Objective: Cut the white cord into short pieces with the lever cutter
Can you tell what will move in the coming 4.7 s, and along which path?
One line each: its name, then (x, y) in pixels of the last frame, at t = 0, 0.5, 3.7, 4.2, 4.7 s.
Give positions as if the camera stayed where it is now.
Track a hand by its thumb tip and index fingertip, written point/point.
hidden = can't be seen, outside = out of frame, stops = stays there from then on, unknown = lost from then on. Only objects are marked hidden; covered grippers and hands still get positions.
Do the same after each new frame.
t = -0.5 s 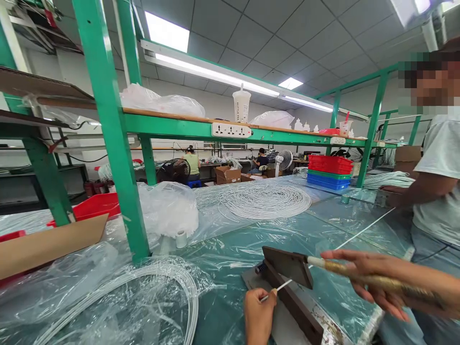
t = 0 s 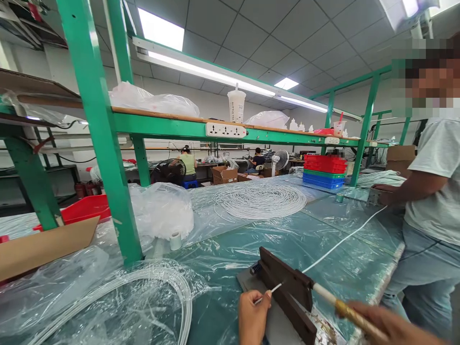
white cord: (273, 289) (250, 274) (309, 249) (327, 271) (323, 256)
lever cutter blade arm with handle: (297, 253) (290, 242) (251, 222) stops
left hand: (267, 288)/(267, 309) (249, 281)/(255, 292) unknown

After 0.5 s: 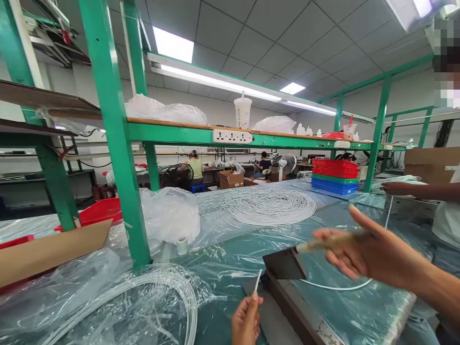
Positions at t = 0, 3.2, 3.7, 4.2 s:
white cord: (257, 283) (319, 259) (340, 283) (335, 266)
lever cutter blade arm with handle: (298, 250) (258, 228) stops
right hand: (341, 216)/(313, 236) (300, 273)/(290, 270) unknown

